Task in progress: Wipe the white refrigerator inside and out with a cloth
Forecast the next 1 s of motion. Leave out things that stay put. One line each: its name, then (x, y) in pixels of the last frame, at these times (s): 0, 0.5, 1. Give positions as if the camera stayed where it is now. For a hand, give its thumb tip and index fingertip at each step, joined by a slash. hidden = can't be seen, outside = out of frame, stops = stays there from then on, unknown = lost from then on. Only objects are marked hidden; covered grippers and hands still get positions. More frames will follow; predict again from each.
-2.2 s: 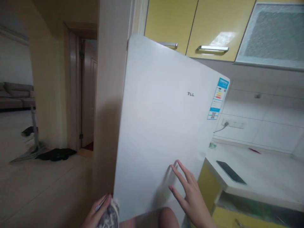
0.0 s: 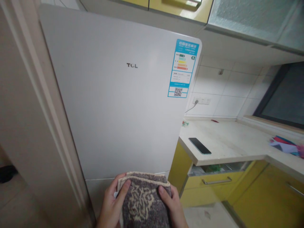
gray-brown patterned cloth: (145, 201) (192, 159) (170, 120)
left hand: (129, 179)/(129, 176) (104, 158)/(78, 158) (103, 164)/(93, 165)
right hand: (158, 187)/(152, 183) (194, 149)/(194, 143) (157, 133)/(160, 123)

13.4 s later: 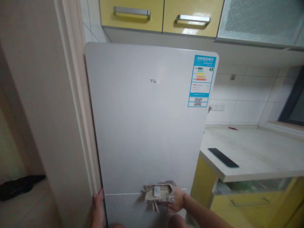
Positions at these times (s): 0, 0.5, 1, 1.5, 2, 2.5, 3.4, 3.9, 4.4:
gray-brown patterned cloth: (159, 194) (199, 77) (125, 106) (175, 151) (148, 226) (48, 69) (155, 172) (159, 46) (179, 165)
right hand: (166, 212)/(152, 209) (181, 103)/(179, 82) (121, 133)/(111, 115) (181, 171)/(166, 162) (148, 197)/(150, 198) (197, 80)/(203, 68) (205, 42)/(202, 59) (207, 45)/(199, 57) (211, 49)/(200, 56)

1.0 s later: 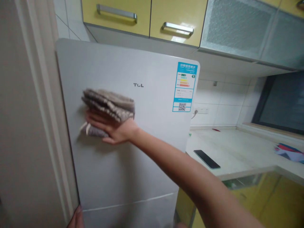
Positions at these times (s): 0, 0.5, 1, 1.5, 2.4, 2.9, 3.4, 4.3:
gray-brown patterned cloth: (107, 110) (160, 156) outside outside (140, 180) (141, 50) (165, 170) (155, 136)
left hand: (80, 207)/(82, 201) (83, 212)/(85, 206) unknown
right hand: (100, 140)/(89, 121) (165, 178)/(151, 169) (124, 215)/(127, 215) (180, 86)/(185, 74) (187, 50)/(185, 65) (190, 53)/(183, 63) (193, 57)/(184, 63) (188, 61)/(186, 62)

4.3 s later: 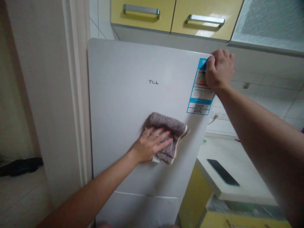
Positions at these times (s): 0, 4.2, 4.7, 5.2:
gray-brown patterned cloth: (165, 136) outside outside outside
white upper refrigerator door: (146, 124) hidden hidden outside
left hand: (158, 147)/(171, 140) outside outside (172, 195)/(173, 195)

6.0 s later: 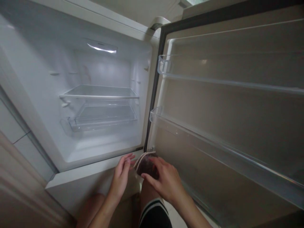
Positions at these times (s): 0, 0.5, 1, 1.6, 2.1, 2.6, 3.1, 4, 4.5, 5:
gray-brown patterned cloth: (146, 167) (152, 169) (166, 179) (188, 196) (157, 157) (186, 188) (162, 168) (166, 172) (192, 191) (176, 180)
left hand: (131, 156)/(133, 154) (154, 152)/(155, 158) (158, 163)/(156, 171) (159, 166)/(153, 171) (160, 178)/(154, 169) (160, 178)/(155, 168) (159, 174)/(160, 150) (159, 174)/(160, 155) (158, 174)/(160, 159) (160, 175)/(161, 156)
right hand: (143, 174)/(147, 160) (156, 178)/(157, 168) unknown

